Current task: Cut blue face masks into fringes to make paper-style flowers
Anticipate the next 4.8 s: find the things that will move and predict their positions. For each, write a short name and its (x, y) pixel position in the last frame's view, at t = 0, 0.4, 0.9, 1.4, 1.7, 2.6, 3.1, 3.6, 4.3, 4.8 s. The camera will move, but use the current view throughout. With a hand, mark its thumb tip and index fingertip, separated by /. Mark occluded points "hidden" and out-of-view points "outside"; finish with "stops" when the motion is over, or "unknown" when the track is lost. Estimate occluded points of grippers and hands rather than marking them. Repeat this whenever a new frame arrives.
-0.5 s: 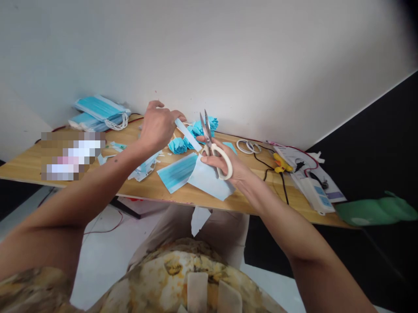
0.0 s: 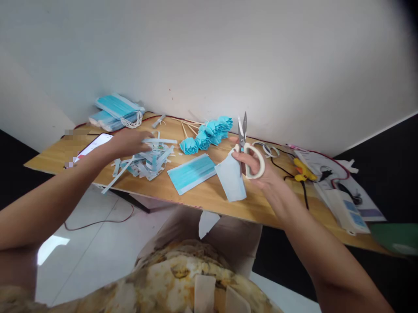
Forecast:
white-handled scissors: (243, 146) (245, 132) (263, 131) (262, 129) (255, 136) (259, 135) (247, 140) (267, 133) stops
trimmed face mask, pale side showing: (231, 177) (223, 156) (224, 148) (232, 146) (233, 139) (224, 149) (223, 155) (231, 143) (229, 135) (231, 132)
thin pale mask edge strip: (160, 141) (164, 143) (169, 145) stops
left hand: (153, 146)/(152, 137) (202, 158)/(210, 136) (227, 140)/(228, 136) (235, 139)/(233, 141) (234, 133)/(232, 134) (229, 132)/(226, 138) (232, 142)/(228, 148) (223, 139)/(216, 141) (214, 121)/(211, 123) (220, 119)/(221, 128)
right hand: (232, 154)/(229, 143) (234, 132)/(233, 125) (252, 132)/(251, 124) (248, 134)/(251, 124) (241, 140)/(243, 137) (253, 134)/(248, 130) (239, 146)/(237, 134) (252, 138)/(258, 127) (247, 138)/(254, 130) (252, 137)/(256, 130)

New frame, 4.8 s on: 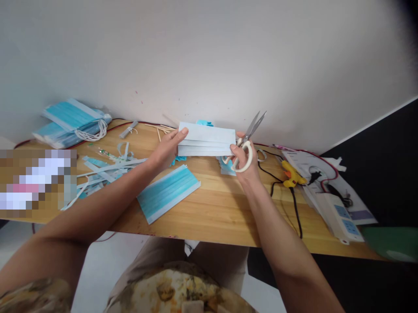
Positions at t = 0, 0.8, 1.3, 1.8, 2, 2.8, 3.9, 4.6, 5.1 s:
white-handled scissors: (245, 141) (250, 138) (223, 152) (239, 143) (248, 140) (244, 142) (237, 144) (247, 142) (237, 144)
trimmed face mask, pale side showing: (206, 140) (209, 142) (212, 177) (213, 164) (213, 154) (210, 151) (205, 150) (213, 142) (206, 141)
left hand: (189, 128)/(195, 136) (193, 140)/(198, 131) (206, 164)/(214, 149) (206, 161)/(209, 138) (204, 154)/(204, 135) (198, 141)/(195, 146) (192, 133)/(186, 142) (198, 146)/(198, 145) (194, 138)/(195, 131)
right hand: (231, 145)/(236, 135) (237, 141)/(242, 131) (212, 163)/(215, 148) (224, 150)/(231, 135) (230, 146)/(237, 132) (228, 146)/(233, 134) (225, 148)/(227, 137) (231, 145)/(236, 136) (227, 149)/(225, 137)

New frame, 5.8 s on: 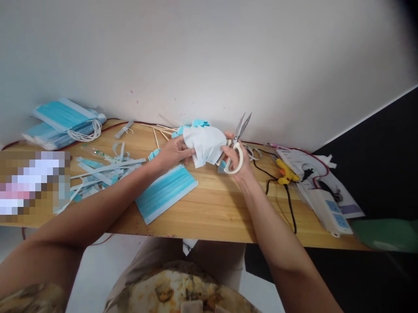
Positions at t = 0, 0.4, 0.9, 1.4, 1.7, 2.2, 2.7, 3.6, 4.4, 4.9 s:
white-handled scissors: (234, 143) (239, 142) (229, 145) (216, 152) (236, 143) (247, 139) (247, 139) (245, 140) stops
trimmed face mask, pale side showing: (205, 144) (206, 142) (198, 151) (189, 134) (202, 131) (206, 139) (206, 140) (204, 140) (205, 147) (203, 147)
left hand: (201, 152)/(197, 143) (198, 150)/(197, 140) (198, 148)/(199, 144) (197, 143)/(196, 129) (191, 135)/(193, 135) (187, 133)/(187, 138) (186, 133)/(189, 138) (187, 139)/(192, 135) (185, 142)/(192, 134) (189, 139)/(191, 136)
right hand: (222, 147)/(224, 135) (221, 147)/(229, 133) (217, 150)/(219, 136) (208, 155)/(208, 149) (221, 148)/(226, 136) (230, 144)/(237, 133) (231, 144)/(237, 133) (229, 145)/(235, 134) (228, 146)/(234, 133) (227, 146)/(231, 134)

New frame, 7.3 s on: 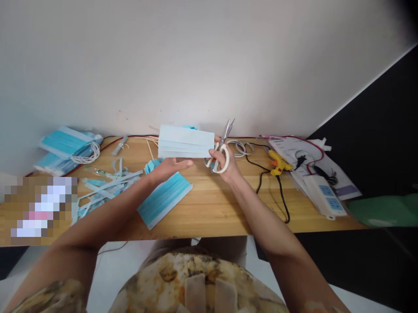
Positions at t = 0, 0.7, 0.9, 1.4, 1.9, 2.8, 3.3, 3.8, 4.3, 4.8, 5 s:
white-handled scissors: (222, 145) (205, 152) (201, 148) (197, 141) stops
trimmed face mask, pale side showing: (186, 143) (165, 119) (161, 120) (160, 118) (163, 121) (165, 124) (164, 123) (163, 123) (163, 122) (166, 124) (167, 125)
right hand: (209, 150)/(213, 141) (200, 158)/(196, 150) (194, 153)/(191, 146) (191, 143)/(187, 140) (192, 144)/(189, 142) (193, 145)/(189, 143) (192, 144)/(189, 144) (192, 144)/(189, 144) (192, 146)/(189, 146) (195, 144)/(191, 146) (195, 145)/(193, 149)

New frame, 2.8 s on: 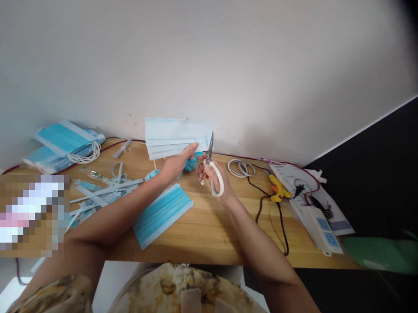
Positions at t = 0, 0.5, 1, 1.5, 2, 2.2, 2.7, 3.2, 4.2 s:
trimmed face mask, pale side showing: (178, 137) (177, 137) (177, 137) (177, 136) (180, 139) (180, 140) (181, 140) (181, 139) (184, 143)
left hand: (196, 142)/(189, 158) (196, 142)/(189, 158) (196, 141)/(189, 157) (194, 139)/(189, 155) (197, 143)/(198, 150) (198, 144)/(199, 149) (198, 144)/(199, 142) (197, 143)/(198, 135) (200, 145)/(196, 133)
right hand: (204, 164)/(197, 159) (203, 163)/(198, 160) (204, 163)/(198, 160) (203, 164)/(198, 162) (207, 164)/(200, 162) (207, 164)/(201, 167) (207, 164)/(201, 167) (205, 164)/(200, 165) (211, 162)/(205, 172)

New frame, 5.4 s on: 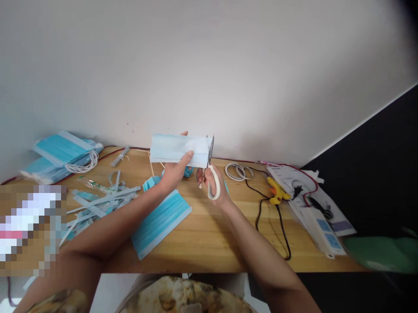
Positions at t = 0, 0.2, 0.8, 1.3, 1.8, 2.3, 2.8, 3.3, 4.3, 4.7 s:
white-handled scissors: (209, 165) (212, 165) (213, 164) (215, 164) (215, 164) (214, 164) (212, 165) (205, 167) (197, 172) (200, 170)
trimmed face mask, pale side showing: (180, 150) (182, 151) (184, 153) (186, 154) (187, 154) (186, 150) (183, 148) (173, 138) (173, 132) (172, 128)
left hand: (193, 150)/(188, 137) (195, 152)/(185, 136) (197, 155)/(185, 136) (199, 155)/(187, 136) (200, 156)/(189, 137) (196, 152)/(195, 152) (194, 148)/(192, 145) (185, 141)/(183, 140) (184, 138)/(185, 136) (188, 144)/(185, 138)
right hand: (206, 168)/(200, 174) (208, 167)/(201, 170) (209, 166)/(203, 171) (210, 165)/(206, 173) (209, 165)/(207, 175) (208, 165)/(207, 177) (207, 166)/(204, 175) (203, 169)/(195, 164) (194, 175)/(187, 171) (195, 177)/(190, 169)

